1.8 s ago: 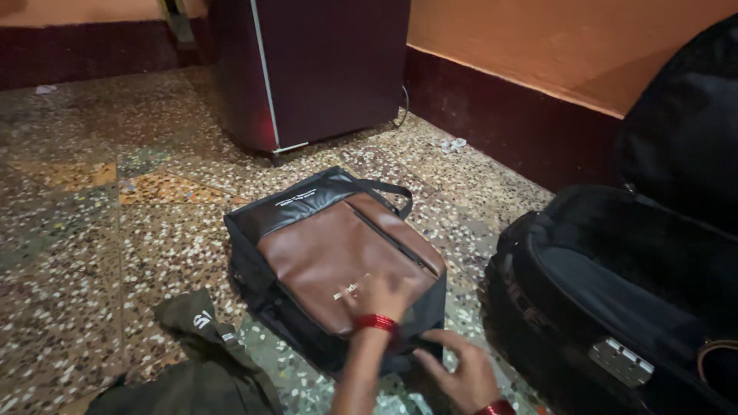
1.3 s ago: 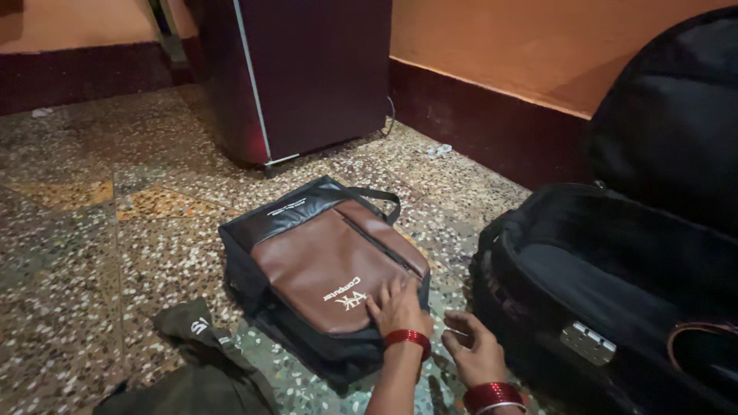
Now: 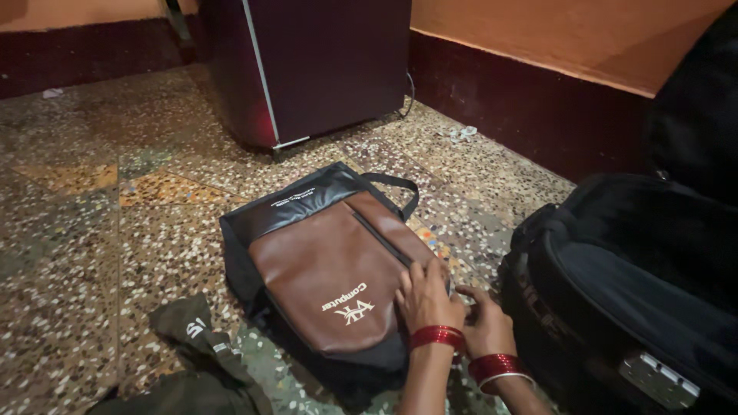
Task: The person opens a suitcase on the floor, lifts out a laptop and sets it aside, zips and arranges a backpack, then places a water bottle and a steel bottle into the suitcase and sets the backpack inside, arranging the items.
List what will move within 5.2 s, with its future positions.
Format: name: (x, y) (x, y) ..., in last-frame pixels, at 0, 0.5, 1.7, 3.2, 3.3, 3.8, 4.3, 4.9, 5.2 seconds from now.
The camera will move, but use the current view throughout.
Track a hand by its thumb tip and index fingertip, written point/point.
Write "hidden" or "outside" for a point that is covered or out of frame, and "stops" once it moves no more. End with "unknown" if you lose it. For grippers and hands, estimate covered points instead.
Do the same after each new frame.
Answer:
left hand: (451, 295)/(441, 272) (460, 300)/(433, 268) (412, 260)/(396, 234) (409, 252)/(387, 231) (408, 251)/(386, 230) (411, 255)/(393, 233) (432, 270)/(414, 243) (440, 281)/(416, 245) (440, 282)/(417, 250)
right hand: (451, 316)/(460, 289) (450, 313)/(461, 290) (420, 269)/(420, 255) (398, 245)/(399, 230) (399, 250)/(398, 230) (418, 252)/(415, 237) (433, 307)/(443, 300) (422, 368)/(441, 337) (385, 379)/(424, 308)

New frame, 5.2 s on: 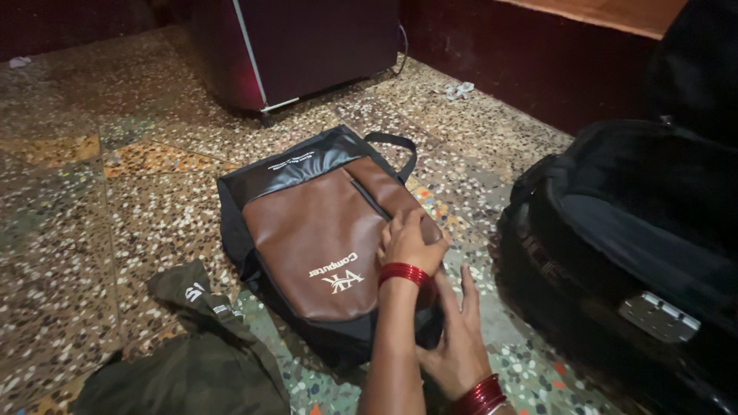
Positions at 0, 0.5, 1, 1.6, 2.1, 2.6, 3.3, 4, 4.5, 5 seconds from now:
brown and black backpack: (331, 240) (338, 236) (342, 221) (340, 214) (344, 207) (341, 208) (343, 206) (343, 209) stops
left hand: (448, 242)/(422, 211) (434, 237)/(402, 210) (408, 228)/(368, 206) (380, 213)/(347, 196) (346, 203)/(336, 192) (343, 204)/(334, 191) (409, 265)/(416, 242) (409, 255)/(410, 236) (406, 236)/(397, 218) (372, 212)/(369, 192)
right hand: (397, 342)/(435, 268) (413, 311)/(414, 262) (434, 289)/(442, 229) (428, 283)/(468, 222) (442, 291)/(456, 260) (425, 291)/(435, 242) (447, 258)/(454, 242) (473, 233)/(474, 223) (475, 240)/(481, 238) (449, 269)/(451, 264)

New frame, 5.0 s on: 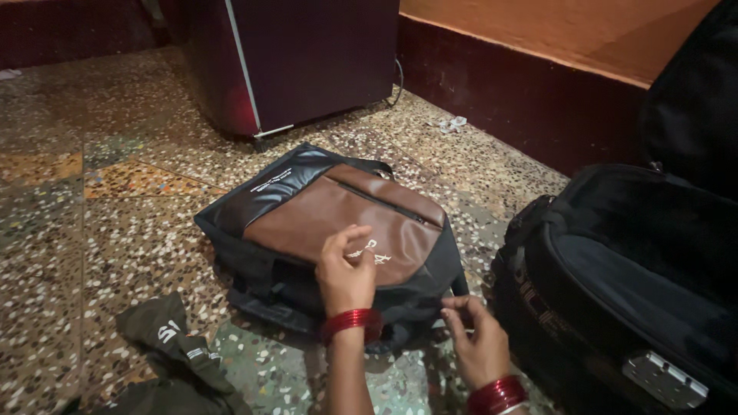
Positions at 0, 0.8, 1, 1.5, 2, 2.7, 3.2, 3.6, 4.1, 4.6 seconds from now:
left hand: (368, 250)/(366, 228) (322, 272)/(308, 263) (323, 263)/(308, 247) (342, 266)/(322, 258) (360, 273)/(352, 273) (415, 308)/(410, 322) (415, 311)/(406, 323) (410, 310)/(401, 325) (388, 306)/(381, 321) (401, 328)/(392, 310)
right hand: (446, 312)/(448, 305) (436, 317)/(437, 298) (419, 314)/(423, 297) (426, 326)/(424, 312) (422, 329)/(421, 312) (425, 341)/(426, 296) (428, 318)/(422, 284) (424, 307)/(431, 294) (426, 303)/(431, 284) (397, 302)/(397, 276)

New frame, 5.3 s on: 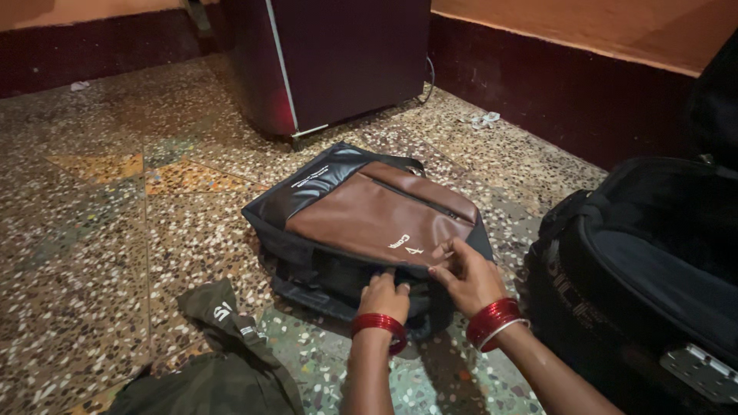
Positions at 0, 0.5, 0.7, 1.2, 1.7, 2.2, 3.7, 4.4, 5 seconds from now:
left hand: (404, 286)/(393, 277) (392, 273)/(388, 273) (387, 270)/(384, 271) (389, 270)/(383, 277) (404, 282)/(398, 283) (435, 295)/(419, 293) (364, 276)/(356, 275) (315, 281)/(309, 282) (307, 274)/(303, 275)
right hand: (433, 269)/(441, 258) (434, 269)/(438, 259) (436, 267)/(439, 256) (437, 265)/(441, 256) (436, 274)/(438, 265) (437, 275)/(438, 268) (417, 285)/(421, 266) (420, 282)/(426, 272) (421, 285)/(425, 274)

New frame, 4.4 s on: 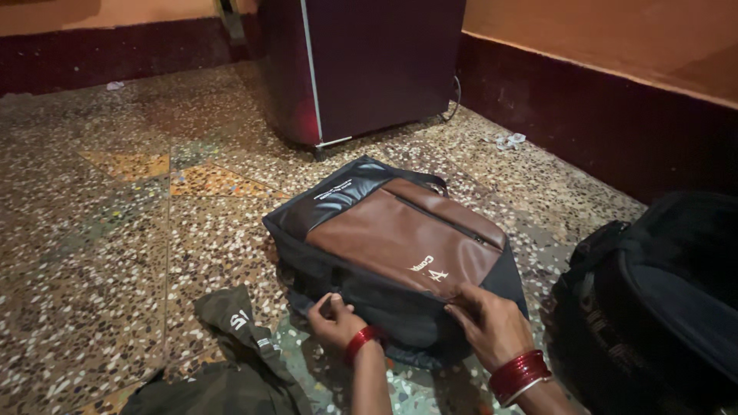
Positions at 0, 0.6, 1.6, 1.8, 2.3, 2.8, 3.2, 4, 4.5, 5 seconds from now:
brown and black backpack: (395, 256) (394, 257) (392, 255) (393, 255) (391, 254) (390, 254) (390, 255) (386, 242) stops
left hand: (336, 295)/(329, 297) (329, 288)/(324, 289) (415, 297)/(416, 285) (424, 304)/(423, 289) (432, 306)/(430, 296) (438, 291)/(438, 282) (505, 285)/(493, 296) (639, 332)/(610, 338) (644, 328)/(618, 335) outside
right hand: (449, 308)/(456, 298) (450, 311)/(454, 299) (458, 334)/(459, 315) (458, 337)/(458, 320) (452, 344)/(450, 297) (451, 352)/(463, 300) (484, 394)/(488, 323) (720, 365)/outside outside outside

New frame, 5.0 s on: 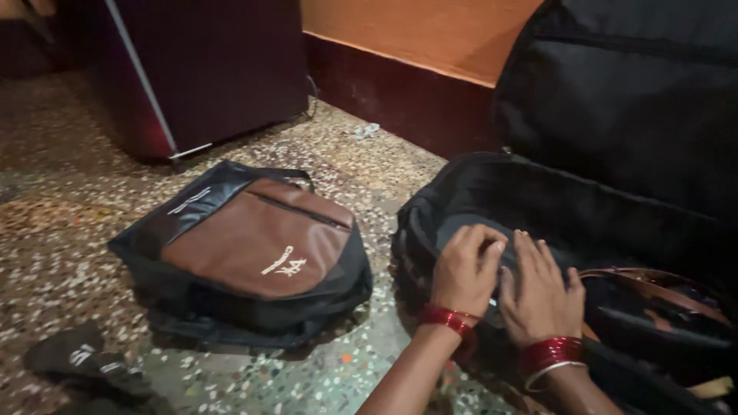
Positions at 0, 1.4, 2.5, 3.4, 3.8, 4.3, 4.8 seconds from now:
left hand: (498, 242)/(495, 240) (669, 293)/(662, 288) outside outside outside outside outside
right hand: (505, 273)/(520, 234) outside outside outside outside outside outside

